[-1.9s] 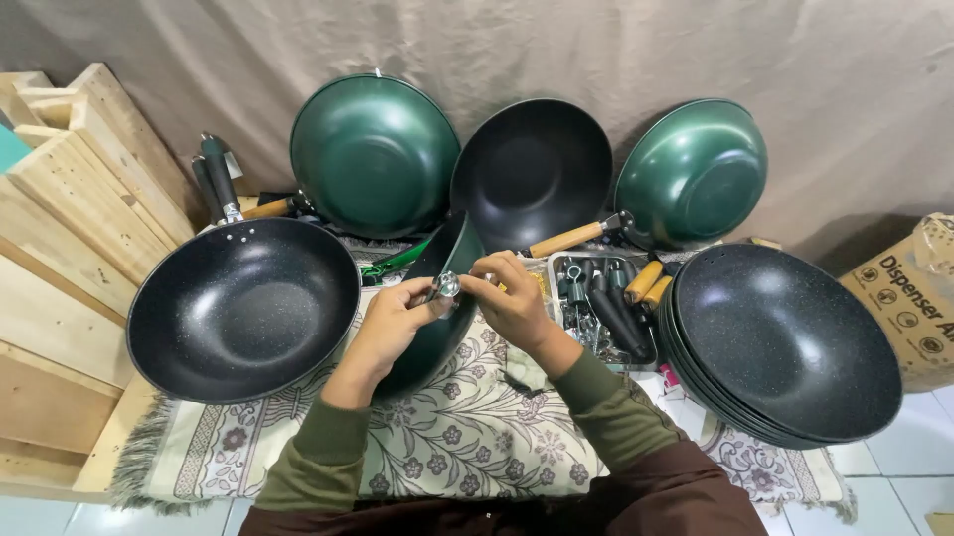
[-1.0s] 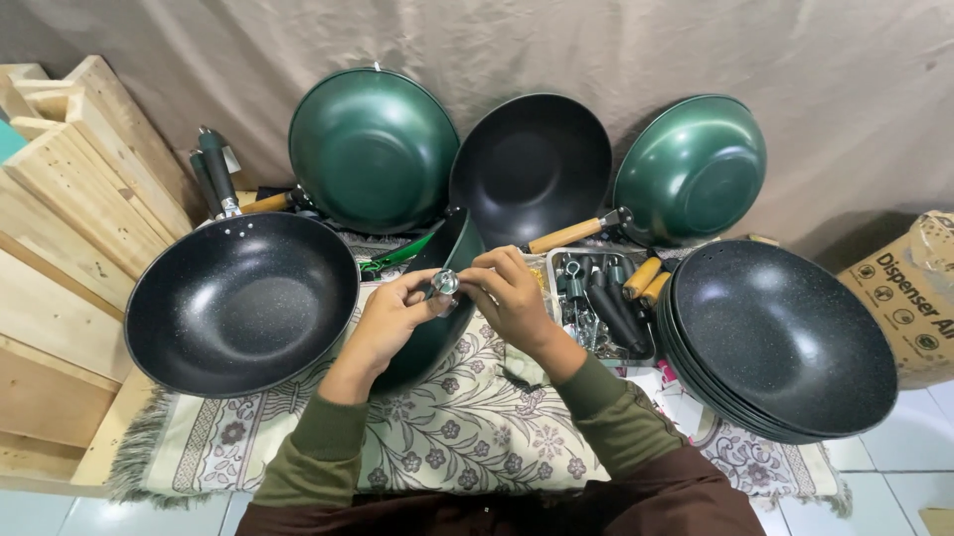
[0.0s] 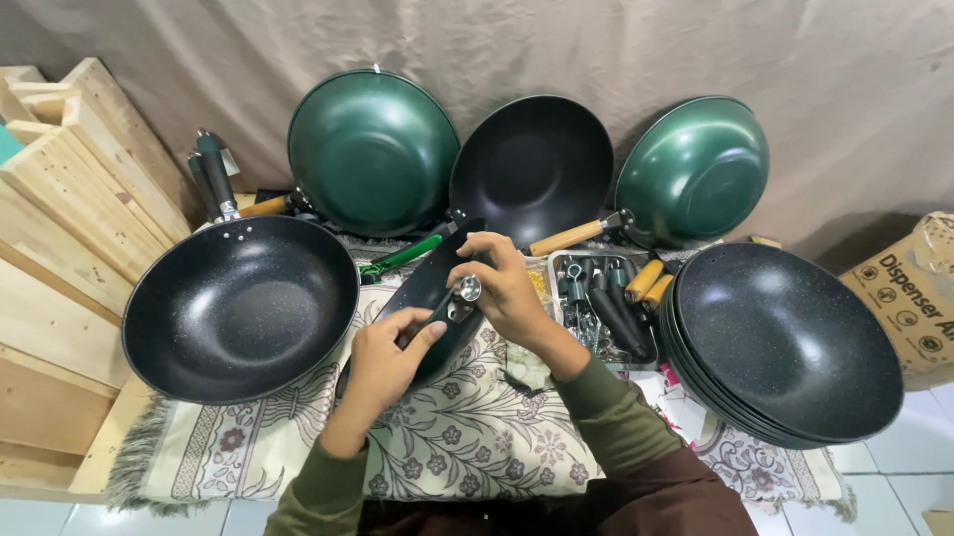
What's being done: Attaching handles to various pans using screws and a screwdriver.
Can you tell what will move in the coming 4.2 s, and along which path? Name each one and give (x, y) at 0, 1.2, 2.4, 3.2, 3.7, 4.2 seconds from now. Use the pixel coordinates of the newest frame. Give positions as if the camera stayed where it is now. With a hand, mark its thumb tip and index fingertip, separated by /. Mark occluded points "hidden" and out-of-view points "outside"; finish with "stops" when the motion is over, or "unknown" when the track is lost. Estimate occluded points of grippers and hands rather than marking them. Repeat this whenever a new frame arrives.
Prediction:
green wok with black interior and metal handle bracket: (417, 316) (429, 298) (425, 304) (417, 317) stops
left hand: (442, 329)/(439, 324) (405, 311)/(399, 352) (414, 319)/(401, 355) (412, 330)/(396, 358) stops
right hand: (456, 280)/(451, 283) (517, 314)/(519, 316) (497, 228)/(503, 228) (431, 305)/(426, 309) (434, 303)/(433, 309) (432, 296)/(431, 303)

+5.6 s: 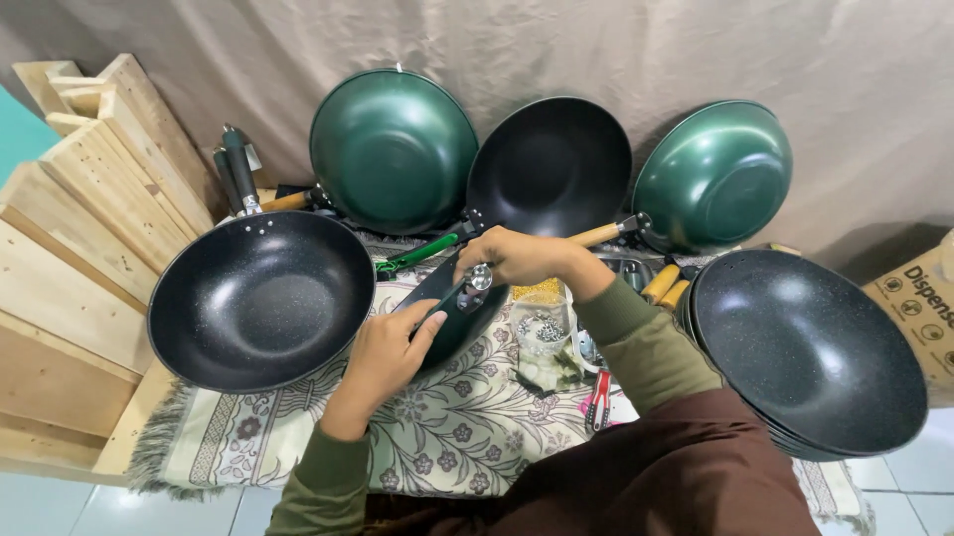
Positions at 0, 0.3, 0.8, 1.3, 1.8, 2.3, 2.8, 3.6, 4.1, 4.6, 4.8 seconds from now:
green wok with black interior and metal handle bracket: (444, 313) (441, 311) (439, 296) stops
left hand: (437, 315)/(441, 314) (447, 307)/(462, 303) (444, 316)/(461, 314) (446, 318)/(453, 313) (446, 318)/(455, 312) (457, 320)/(466, 316) stops
right hand: (468, 290)/(459, 285) (465, 297)/(463, 281) (537, 295)/(534, 287) (544, 318)/(548, 319) (539, 317)/(540, 317) (495, 306)/(500, 304) (480, 310)/(480, 313) (473, 313)/(479, 306) stops

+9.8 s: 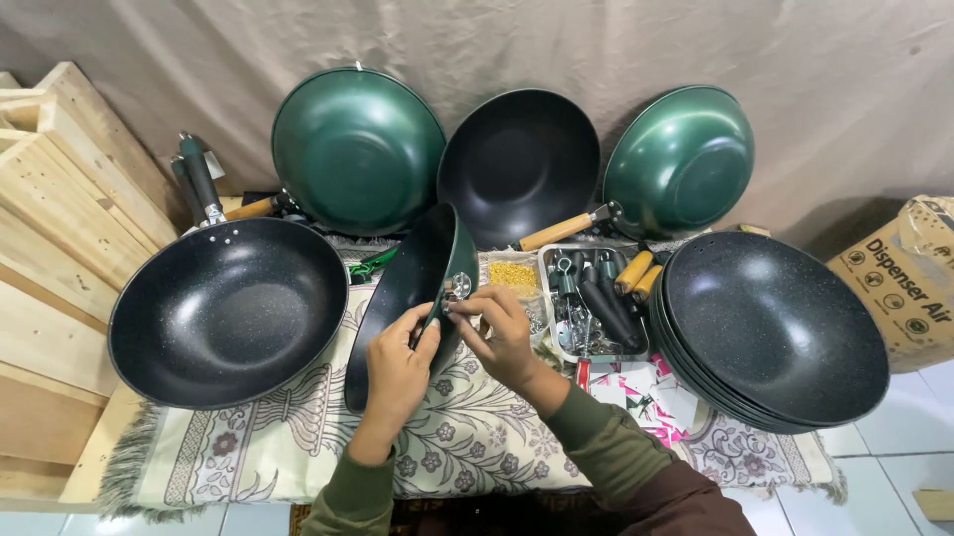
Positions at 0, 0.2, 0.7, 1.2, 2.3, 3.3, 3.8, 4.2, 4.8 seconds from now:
green wok with black interior and metal handle bracket: (413, 299) (412, 299) (410, 299) (413, 299) (414, 300) (410, 298) (410, 300) (416, 310) (452, 372)
small clear plastic cup of screws and nuts: (532, 317) (532, 317) (532, 317) (532, 317) hidden (466, 296) (468, 256) stops
left hand: (436, 323)/(443, 310) (434, 323)/(441, 309) (432, 322)/(439, 309) (434, 323)/(441, 309) (438, 325)/(440, 307) (408, 331)/(405, 308) (415, 334)/(412, 311) (442, 334)/(439, 310) (537, 333)/(523, 285)
right hand: (451, 309)/(451, 300) (451, 306)/(450, 295) (446, 310)/(448, 304) (449, 306)/(447, 302) (457, 306)/(457, 299) (464, 317)/(465, 314) (470, 282)/(471, 272) (476, 331)/(476, 289) (535, 342)/(518, 293)

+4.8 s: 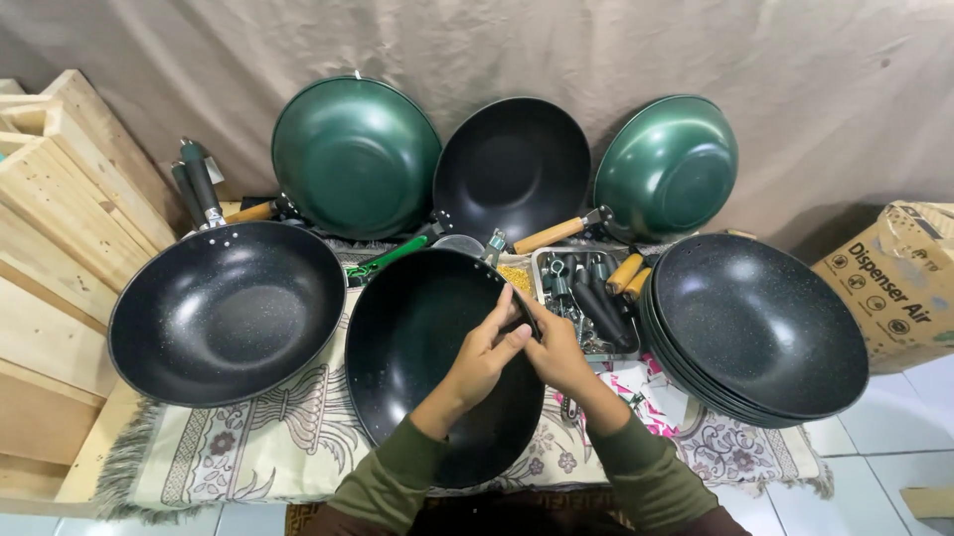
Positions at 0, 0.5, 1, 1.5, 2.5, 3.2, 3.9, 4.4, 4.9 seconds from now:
green wok with black interior and metal handle bracket: (443, 366) (458, 385) (452, 386) (453, 374) stops
screwdriver with stars-and-stripes handle: (568, 402) (568, 402) (568, 402) (568, 402) (568, 402) (584, 377) (484, 341) (453, 323) (447, 323)
left hand: (526, 329)/(513, 284) (418, 318)/(404, 279) (408, 324)/(395, 294) (407, 316)/(393, 286) (494, 313)/(497, 294) (512, 348)/(518, 329) (487, 357)/(490, 336) (466, 353)/(458, 335) (457, 352)/(449, 313)
right hand: (524, 339)/(507, 292) (527, 310)/(512, 284) (512, 311)/(499, 286) (514, 299)/(497, 277) (563, 296)/(576, 281) (576, 315)/(582, 323) (483, 272)/(474, 285) (446, 331)/(456, 314) (441, 330)/(449, 315)

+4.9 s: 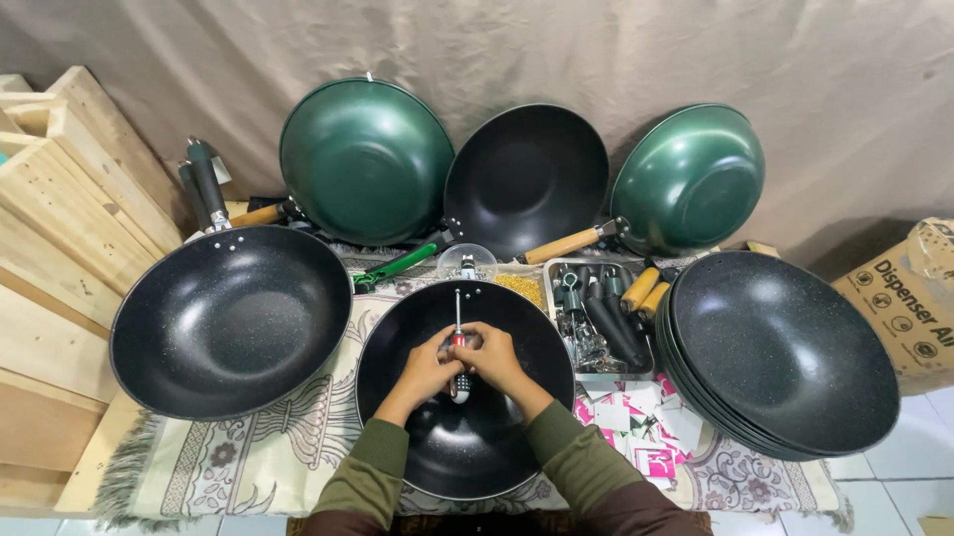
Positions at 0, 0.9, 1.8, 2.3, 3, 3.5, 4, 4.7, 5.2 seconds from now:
left hand: (468, 373)/(461, 329) (464, 368)/(455, 329) (488, 394)/(470, 338) (477, 390)/(462, 342) (473, 379)/(458, 336) (474, 385)/(457, 335) (473, 380)/(453, 330) stops
right hand: (451, 347)/(460, 330) (452, 347)/(458, 331) (445, 355)/(459, 362) (455, 352)/(468, 355) (454, 344)/(460, 352) stops

